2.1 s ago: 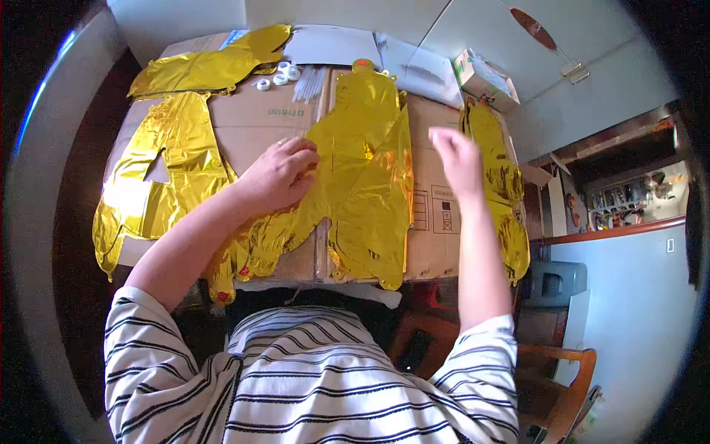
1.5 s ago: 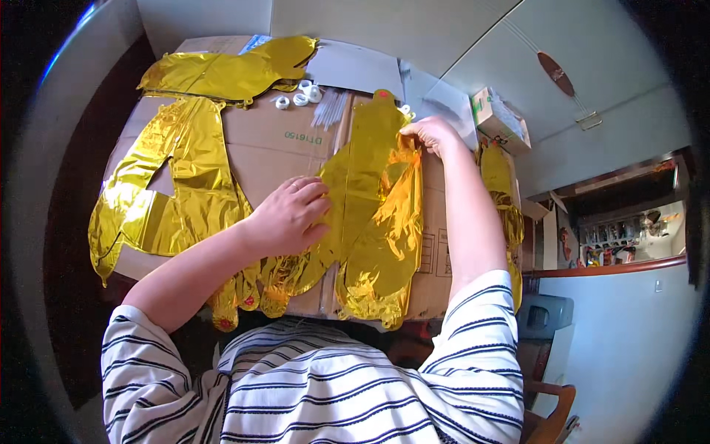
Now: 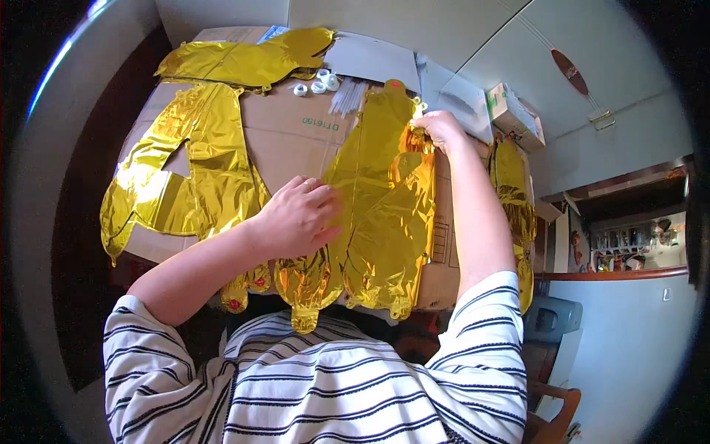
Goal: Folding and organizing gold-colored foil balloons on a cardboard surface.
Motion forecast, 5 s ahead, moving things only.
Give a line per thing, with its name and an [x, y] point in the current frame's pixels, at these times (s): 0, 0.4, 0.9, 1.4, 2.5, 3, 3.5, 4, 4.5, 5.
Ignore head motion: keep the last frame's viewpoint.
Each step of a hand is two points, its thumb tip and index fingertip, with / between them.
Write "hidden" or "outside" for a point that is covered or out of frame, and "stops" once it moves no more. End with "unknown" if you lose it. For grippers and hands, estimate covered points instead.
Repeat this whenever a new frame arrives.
left hand: [333, 229]/[336, 206] [377, 186]/[382, 163] [386, 189]/[399, 170] [384, 190]/[395, 169] [386, 196]/[396, 171] [385, 196]/[394, 170] [385, 197]/[394, 170] [414, 175]/[425, 167] stops
right hand: [408, 120]/[410, 123] [410, 122]/[411, 124] [410, 123]/[410, 124] [406, 122]/[412, 124] [417, 205]/[421, 185] [417, 204]/[422, 184] [417, 205]/[421, 188] [416, 207]/[421, 191] [418, 215]/[420, 196] [434, 269]/[423, 253]

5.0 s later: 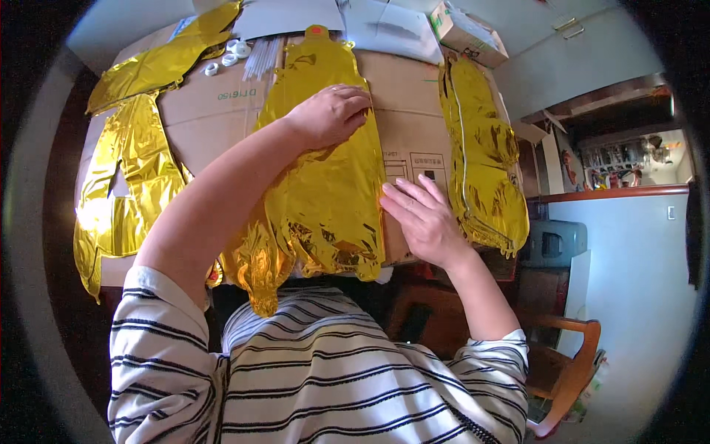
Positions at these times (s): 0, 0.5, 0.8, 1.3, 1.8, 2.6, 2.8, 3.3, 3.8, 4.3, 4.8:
gold foil letter balloon: [324, 159] [324, 160] [325, 160] [326, 157] [311, 169] [319, 172] [325, 167] [325, 162] stops
left hand: [363, 117]/[368, 102] [364, 117]/[369, 100] [364, 118]/[368, 101] [366, 118]/[367, 105] [255, 142]/[242, 122] [294, 291]/[291, 283] [333, 297]/[338, 280] [298, 227]/[298, 194] [311, 237]/[312, 196] [292, 162]/[291, 118] [288, 163]/[290, 116]
right hand: [403, 215]/[386, 199] [408, 200]/[399, 179] [391, 202]/[382, 185] [372, 205]/[371, 182] [372, 206]/[371, 185] [374, 200]/[372, 181] [376, 199]/[371, 178] [374, 201]/[370, 182] [348, 235]/[339, 209] [342, 237]/[334, 215] [369, 173]/[366, 155]

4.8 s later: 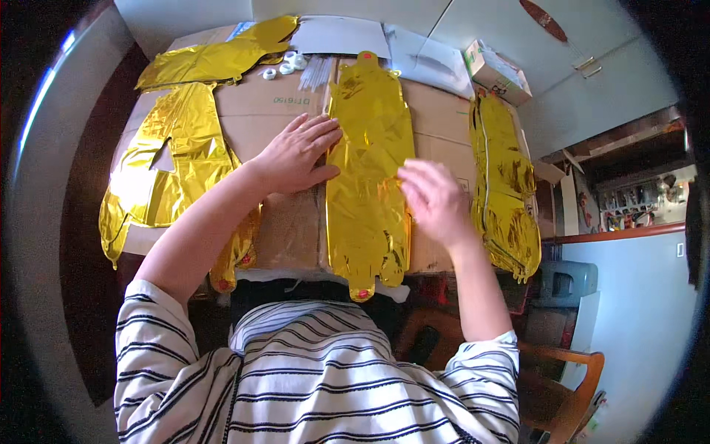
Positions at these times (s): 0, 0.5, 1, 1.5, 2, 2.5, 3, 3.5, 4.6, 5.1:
right hand: [404, 187]/[403, 171] [398, 151]/[407, 124] [399, 163]/[406, 135] [402, 163]/[408, 135] [401, 165]/[407, 136] [421, 106]/[426, 109] [385, 98]/[397, 98] [390, 91]/[392, 90] [397, 127]/[408, 107] [377, 218]/[382, 188]

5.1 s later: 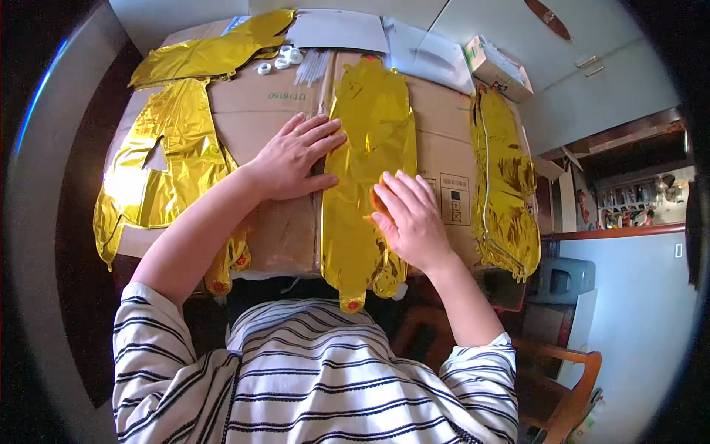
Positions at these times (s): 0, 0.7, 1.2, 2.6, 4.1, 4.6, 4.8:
right hand: [374, 218]/[380, 187] [380, 216]/[385, 192] [380, 216]/[385, 184] [360, 271]/[349, 242] [398, 205]/[393, 183] stops

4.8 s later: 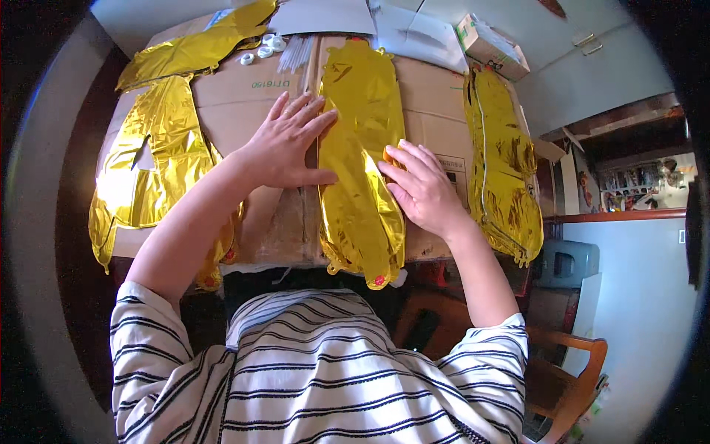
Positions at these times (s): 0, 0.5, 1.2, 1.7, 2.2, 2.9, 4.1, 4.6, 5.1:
gold foil letter balloon: [362, 157] [364, 157] [365, 156] [364, 155] [365, 156] [365, 156] [367, 164] [367, 169] [376, 182]
left hand: [329, 177]/[333, 108] [333, 178]/[332, 110] [338, 168]/[336, 103] [329, 141]/[338, 106] [326, 142]/[329, 106] [328, 144]/[330, 105] [389, 142]/[407, 119] [353, 195]/[365, 173] [357, 217]/[370, 196]
right hand: [390, 184]/[385, 164] [389, 195]/[388, 174] [381, 204]/[387, 173] [382, 206]/[387, 172] [369, 203]/[374, 167] [335, 261]/[330, 226] [393, 230]/[396, 211] [398, 230]/[401, 212] [425, 251]/[429, 245]

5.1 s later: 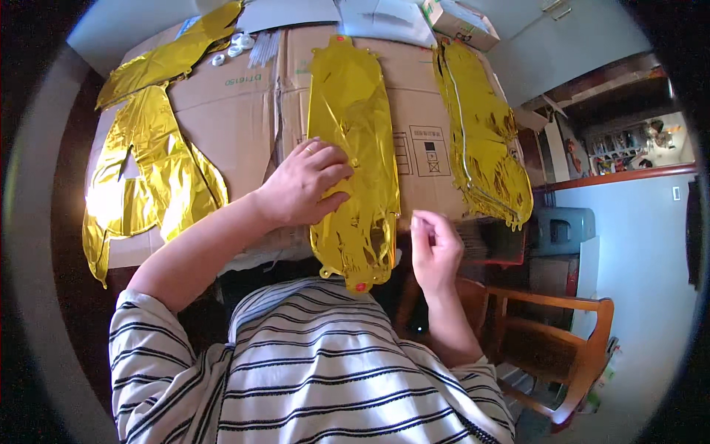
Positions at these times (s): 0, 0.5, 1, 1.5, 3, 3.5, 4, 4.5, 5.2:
gold foil letter balloon: [353, 159] [356, 171] [355, 171] [362, 182] [364, 141] [353, 168] [349, 182] [349, 184] [352, 148]
left hand: [339, 196]/[349, 172] [339, 201]/[350, 177] [330, 191]/[346, 157] [342, 206]/[354, 171] [312, 166]/[297, 136] [327, 213]/[327, 168] [325, 231]/[322, 189] [297, 192]/[286, 164] [308, 130]/[296, 118]
right hand: [412, 221]/[415, 215] [386, 243]/[384, 244] [390, 239]/[380, 242] [378, 243]/[374, 239] [419, 159]/[426, 157] [390, 197]/[399, 191] [394, 223]/[397, 224] [388, 197]/[384, 205] [386, 143]/[382, 147]

